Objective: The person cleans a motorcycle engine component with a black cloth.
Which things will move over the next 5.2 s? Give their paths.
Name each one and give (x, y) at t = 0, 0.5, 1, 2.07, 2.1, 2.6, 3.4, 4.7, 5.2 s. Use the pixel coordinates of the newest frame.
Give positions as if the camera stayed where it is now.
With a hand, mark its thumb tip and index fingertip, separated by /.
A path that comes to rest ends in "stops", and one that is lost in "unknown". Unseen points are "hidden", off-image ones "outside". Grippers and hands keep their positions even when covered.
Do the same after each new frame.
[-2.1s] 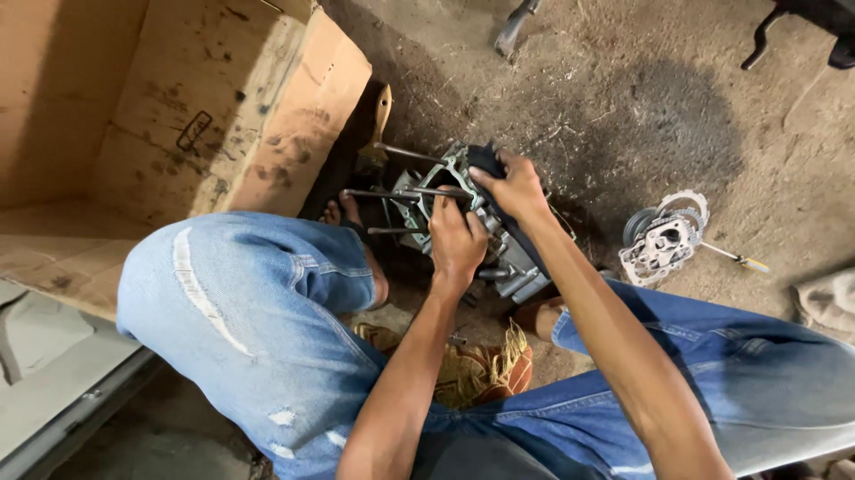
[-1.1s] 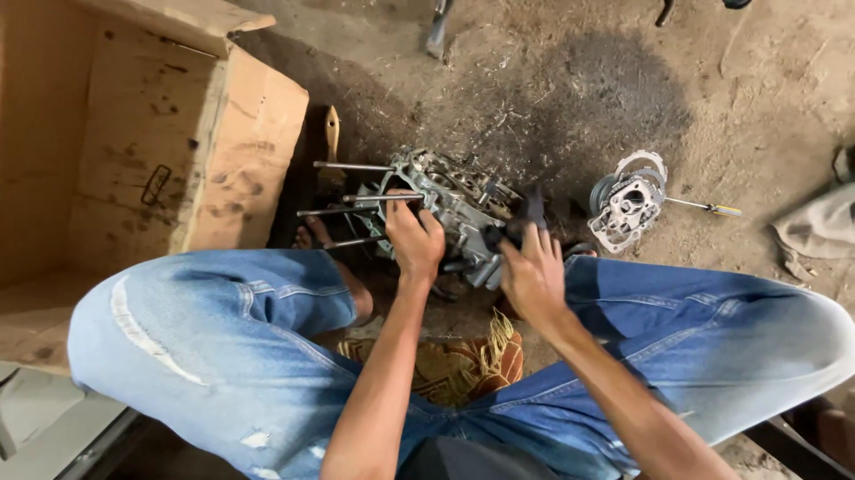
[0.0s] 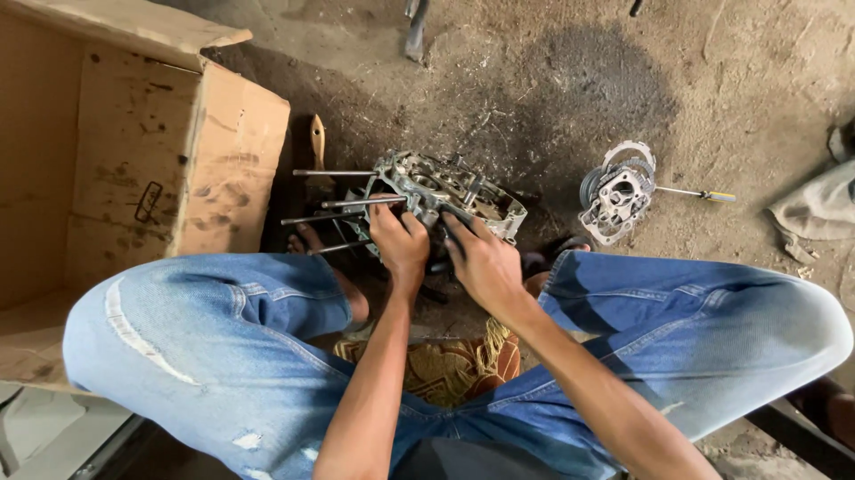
black cloth: (457, 221) (463, 234) (480, 245) (498, 248) (499, 248) (493, 243) hidden (508, 290) (510, 273)
right hand: (450, 243)/(448, 213) (463, 249)/(456, 214) (486, 256)/(472, 224) (487, 268)/(492, 231) (479, 267)/(490, 230) (484, 264)/(482, 233) (469, 247)/(458, 228) (515, 240)/(513, 228) (508, 250)/(514, 229)

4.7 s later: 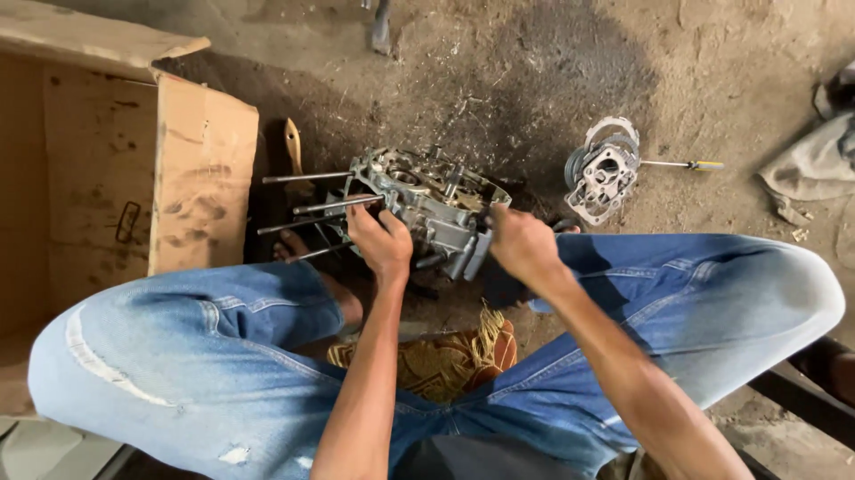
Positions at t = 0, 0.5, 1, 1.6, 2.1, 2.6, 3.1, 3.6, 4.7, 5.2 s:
silver motorcycle engine crankcase: (430, 204) (428, 200) (432, 202) (440, 206) (437, 205) (437, 205) (467, 220) (472, 213) (452, 173) (460, 174)
black cloth: (497, 277) (495, 260) (490, 252) (519, 239) (507, 228) (508, 217) (543, 232) (554, 206) (539, 226) (560, 203)
left hand: (380, 211)/(370, 196) (377, 207)/(368, 193) (381, 208)/(372, 193) (384, 205)/(375, 193) (379, 202)/(373, 193) (372, 181)/(366, 184) (388, 182)/(385, 186) (394, 157)/(391, 165) (379, 141)/(354, 133) (376, 140)/(355, 136)
right hand: (499, 226)/(497, 213) (491, 236)/(495, 214) (486, 236)/(495, 218) (557, 206)/(549, 212) (501, 193)/(498, 188) (491, 215)/(509, 191) (518, 230)/(538, 212) (529, 199)/(563, 187) (484, 128)/(519, 130) (579, 173)/(605, 156)

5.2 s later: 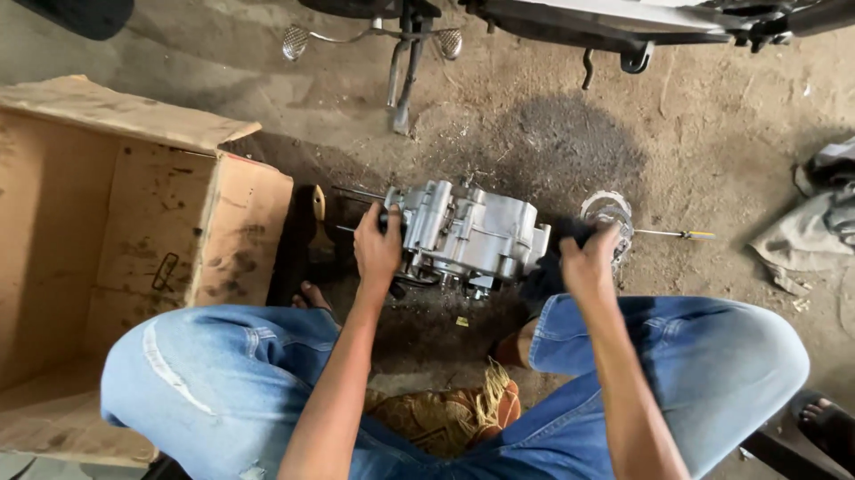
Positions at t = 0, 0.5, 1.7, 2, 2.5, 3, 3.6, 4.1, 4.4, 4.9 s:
silver motorcycle engine crankcase: (465, 236) (467, 236) (472, 230) (470, 238) (474, 259) (471, 249) (476, 246) (477, 241) (479, 242) (473, 266)
black cloth: (554, 264) (560, 286) (496, 214) (500, 242) (538, 251) (505, 222) (542, 270) (540, 277) (540, 274) (541, 291)
left hand: (394, 207)/(377, 203) (397, 214)/(380, 207) (451, 271)/(415, 191) (453, 284)/(412, 204) (457, 308)/(418, 238) (450, 294)/(413, 221) (449, 292)/(412, 216) (439, 257)/(405, 215) (445, 256)/(406, 218) (440, 288)/(400, 248)
right hand: (571, 239)/(592, 224) (489, 263)/(488, 244) (494, 244)/(492, 207) (502, 267)/(497, 234) (514, 262)/(512, 230) (512, 239)/(506, 209) (550, 224)/(549, 211) (553, 233)/(565, 228) (555, 230)/(566, 227) (547, 251)/(560, 246)

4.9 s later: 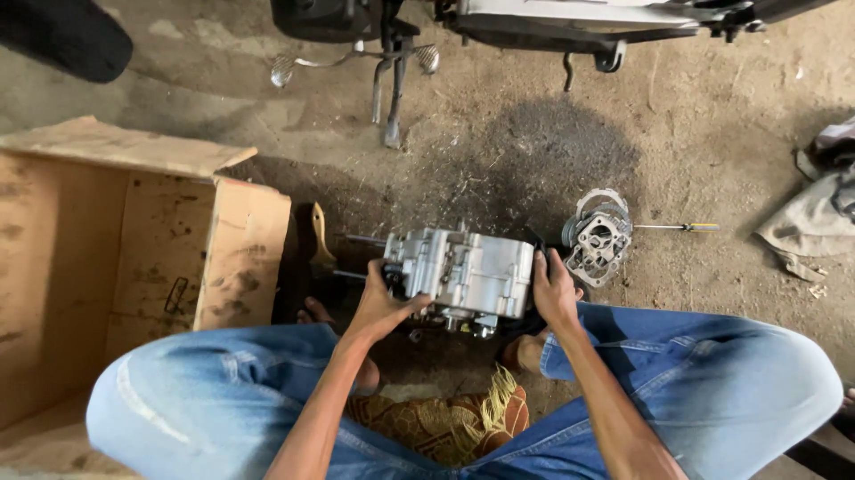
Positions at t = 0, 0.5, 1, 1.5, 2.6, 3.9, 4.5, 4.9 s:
black cloth: (536, 296) (561, 260) (498, 233) (490, 246) (476, 235) (456, 281) (462, 271) (487, 301)
left hand: (428, 299)/(389, 261) (435, 300)/(401, 241) (443, 327)/(402, 245) (445, 323)/(397, 253) stops
right hand: (539, 256)/(553, 249) (549, 251)/(557, 242) (496, 263)/(487, 238) (489, 266)/(485, 235) (475, 280)/(474, 244) (460, 327)/(442, 301) (474, 328)/(447, 290) (487, 308)/(491, 286)

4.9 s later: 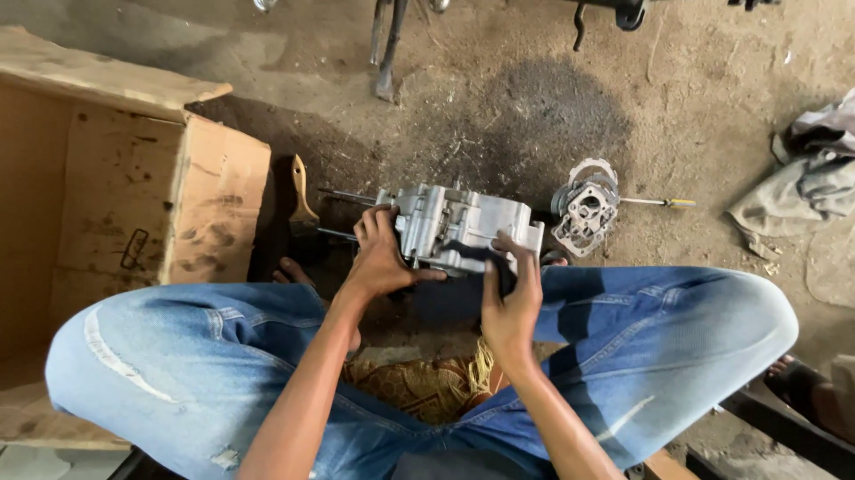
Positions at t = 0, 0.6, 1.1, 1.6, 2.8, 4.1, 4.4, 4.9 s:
black cloth: (489, 260) (491, 265) (454, 259) (450, 244) (455, 239) (453, 231) (475, 278) (467, 207)
left hand: (440, 279)/(392, 209) (443, 281)/(390, 211) (429, 272)/(392, 209) (426, 273)/(394, 207) (418, 278)/(394, 212) (444, 280)/(392, 210) stops
right hand: (488, 267)/(494, 245) (489, 257)/(498, 244) (449, 269)/(453, 246) (437, 277)/(444, 248) (453, 286)/(448, 246) (460, 262)/(455, 230) (507, 242)/(508, 213) (477, 235)/(463, 198)

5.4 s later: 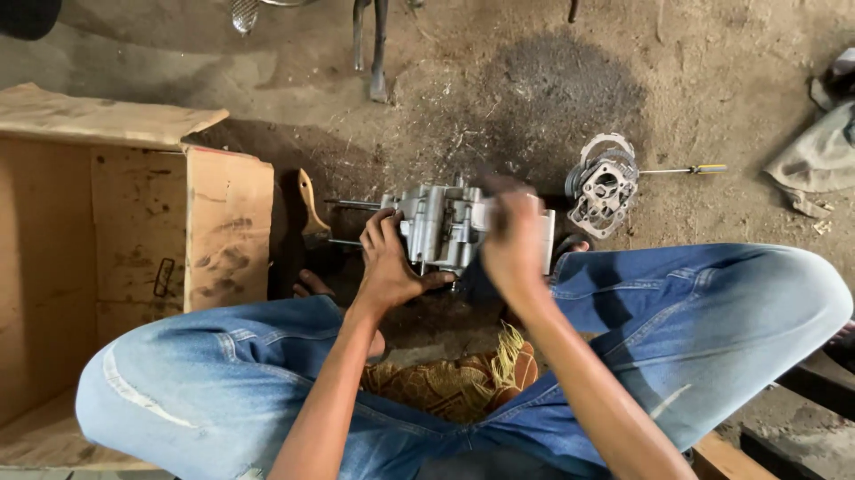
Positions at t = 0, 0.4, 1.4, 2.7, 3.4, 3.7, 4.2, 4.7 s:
black cloth: (481, 273) (473, 271) (461, 199) (465, 201) (461, 216) (525, 273) (476, 199) (514, 246)
right hand: (502, 207)/(500, 185) (484, 236)/(469, 222) (475, 231)/(455, 191) (485, 222)/(469, 190) (462, 265)/(463, 223) (571, 241)/(559, 242) (489, 227)/(480, 201) (450, 264)/(454, 212)

